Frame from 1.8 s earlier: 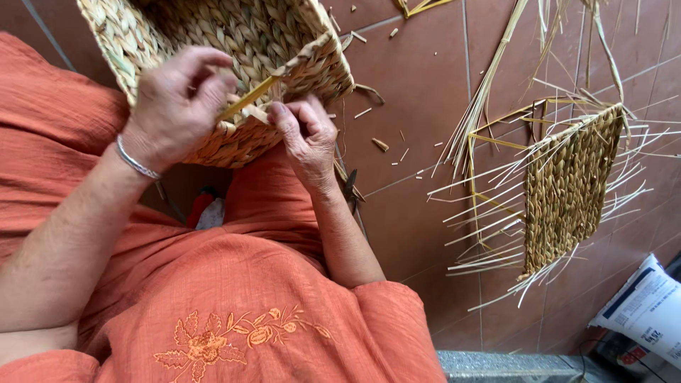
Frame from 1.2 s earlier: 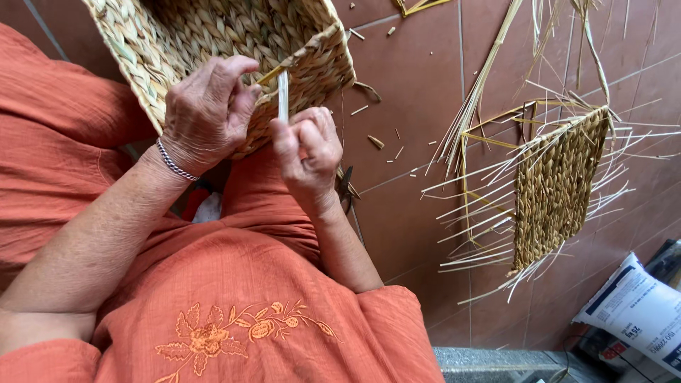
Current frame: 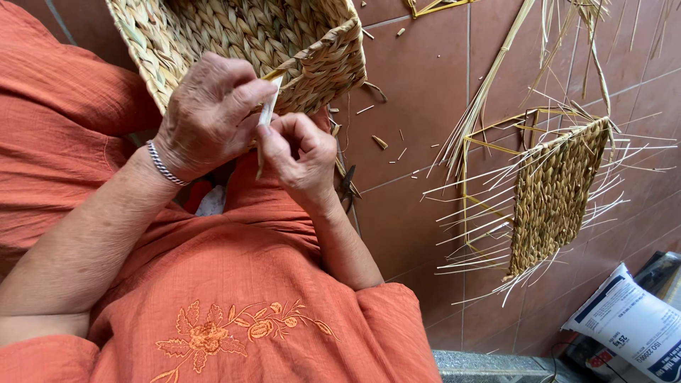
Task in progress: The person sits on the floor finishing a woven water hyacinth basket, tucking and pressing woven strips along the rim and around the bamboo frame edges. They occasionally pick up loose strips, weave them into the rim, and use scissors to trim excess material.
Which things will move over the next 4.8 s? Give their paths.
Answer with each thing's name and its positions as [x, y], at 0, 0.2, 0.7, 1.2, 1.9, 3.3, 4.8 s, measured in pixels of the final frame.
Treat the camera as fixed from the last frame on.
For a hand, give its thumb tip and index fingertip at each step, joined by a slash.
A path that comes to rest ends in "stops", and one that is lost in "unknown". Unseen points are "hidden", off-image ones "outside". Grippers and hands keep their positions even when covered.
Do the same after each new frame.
dried water hyacinth strip: [266, 112] [258, 122] [209, 62] [251, 66] [250, 75] [241, 82] [234, 88]
left hand: [263, 108]/[266, 84] [276, 112]/[270, 92] [211, 62]/[217, 68] [245, 96]/[239, 59] [236, 86]/[232, 81] [227, 85]/[222, 82] [222, 94]/[214, 92]
right hand: [266, 130]/[271, 138] [284, 101]/[284, 95] [276, 62]/[284, 46] [265, 60]/[278, 52] [277, 51]/[282, 43] [278, 52]/[286, 46] [282, 52]/[290, 46]

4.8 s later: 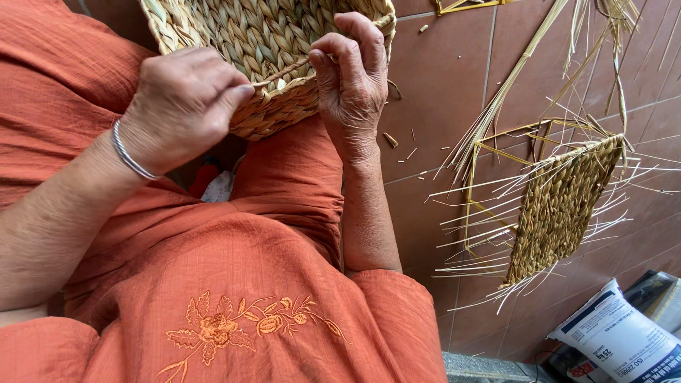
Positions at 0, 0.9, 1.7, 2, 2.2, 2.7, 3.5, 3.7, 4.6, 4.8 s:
woven water hyacinth basket: [270, 51] [271, 51] [276, 46] [275, 47] [278, 49] [278, 53] [281, 56] stops
left hand: [248, 88]/[240, 86] [259, 76]/[274, 45] [261, 92]/[252, 83] [253, 78]/[256, 76] [255, 74]/[255, 68] [238, 82]/[244, 73] [243, 89]/[245, 81] [243, 90]/[246, 83] [244, 97]/[254, 71] [243, 96]/[253, 70]
right hand: [313, 49]/[322, 43] [292, 95]/[296, 80] [245, 110]/[254, 112] [267, 101]/[272, 81] [262, 104]/[266, 81] [257, 104]/[265, 85] [258, 106]/[283, 94] [256, 108]/[280, 101] [256, 109]/[265, 98] [255, 107]/[263, 98]

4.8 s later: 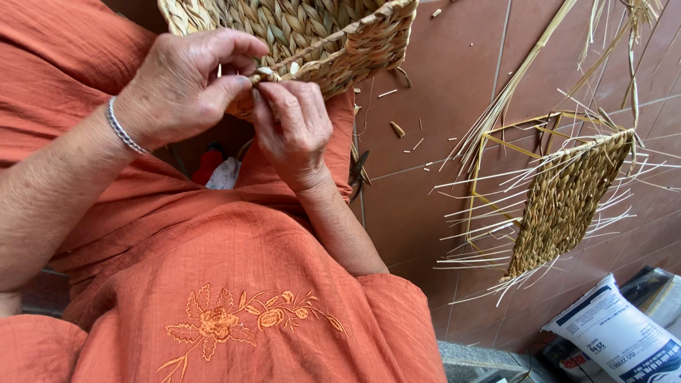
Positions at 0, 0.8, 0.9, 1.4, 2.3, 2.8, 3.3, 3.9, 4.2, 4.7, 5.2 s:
woven water hyacinth basket: [289, 40] [293, 41] [288, 38] [291, 43] [276, 2] outside outside [283, 19] [282, 37] [282, 32] [303, 69]
dried water hyacinth strip: [265, 74] [270, 80] [264, 77] [271, 83] [263, 59] [271, 56] hidden hidden hidden hidden hidden
left hand: [246, 80]/[257, 52] [255, 83]/[257, 70] [248, 89]/[254, 65] [242, 96]/[260, 71] [265, 75]/[254, 65] [283, 94]/[288, 61] [301, 79]/[296, 57] [289, 66]/[301, 53] [295, 76]/[295, 72] [281, 80]/[285, 77] [292, 75]/[289, 66]
right hand: [259, 92]/[267, 82] [269, 98]/[279, 96] [263, 93]/[274, 96] [270, 103]/[273, 102] [379, 358]/[382, 363] unknown

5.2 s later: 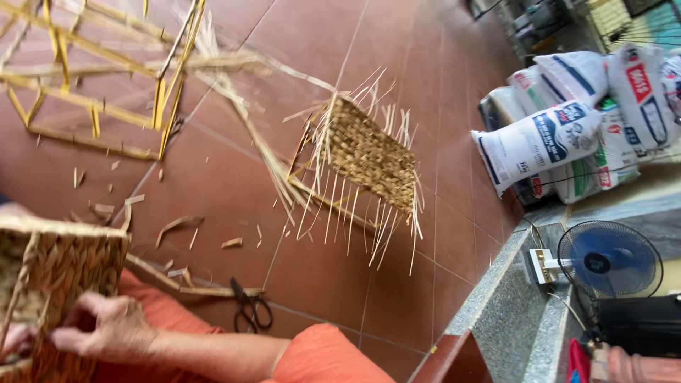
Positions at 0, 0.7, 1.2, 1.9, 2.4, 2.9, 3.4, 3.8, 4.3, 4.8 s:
woven water hyacinth basket: [43, 298] [13, 312] outside outside [2, 339] [10, 333] [14, 334] [19, 333] [42, 339] [26, 334]
left hand: [49, 310]/[45, 308] [11, 328]/[7, 330] [7, 351]/outside [20, 347]/outside [24, 358]/[3, 377] [38, 344]/[9, 362] [62, 350]/[39, 356] [74, 348]/[69, 346] [71, 353]/[66, 354] [69, 359]/[49, 356]
right hand: [51, 338]/[75, 330] outside/[68, 370] outside/[57, 375] [162, 354]/[165, 326] [116, 379]/[95, 359] [116, 375]/[94, 358] [115, 382]/[93, 362] outside/[94, 365] [121, 378]/[101, 358] [123, 373]/[103, 356]

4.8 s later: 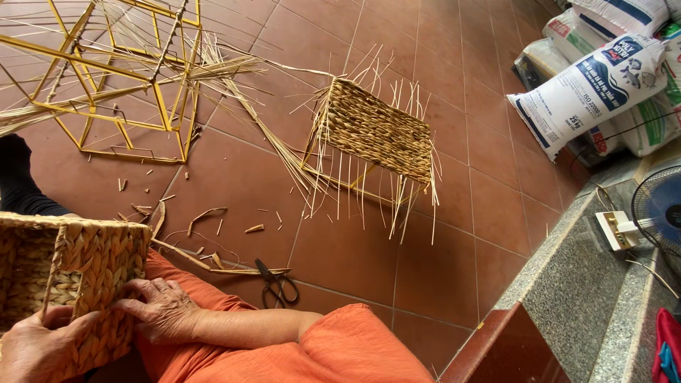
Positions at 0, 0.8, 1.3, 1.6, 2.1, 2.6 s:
woven water hyacinth basket: [58, 289] [48, 289] [46, 294] [24, 306] outside outside
black scissors: [275, 285] [275, 285] [275, 285] [281, 269] [272, 260] [261, 244]
left hand: [97, 313]/[86, 312] [93, 300]/[71, 303] [4, 337]/[12, 348] unknown
right hand: [134, 321]/[114, 305] [140, 321]/[116, 297] [251, 276]/[255, 266] [265, 284]/[267, 269] [264, 274]/[273, 263] [249, 238]/[251, 247]

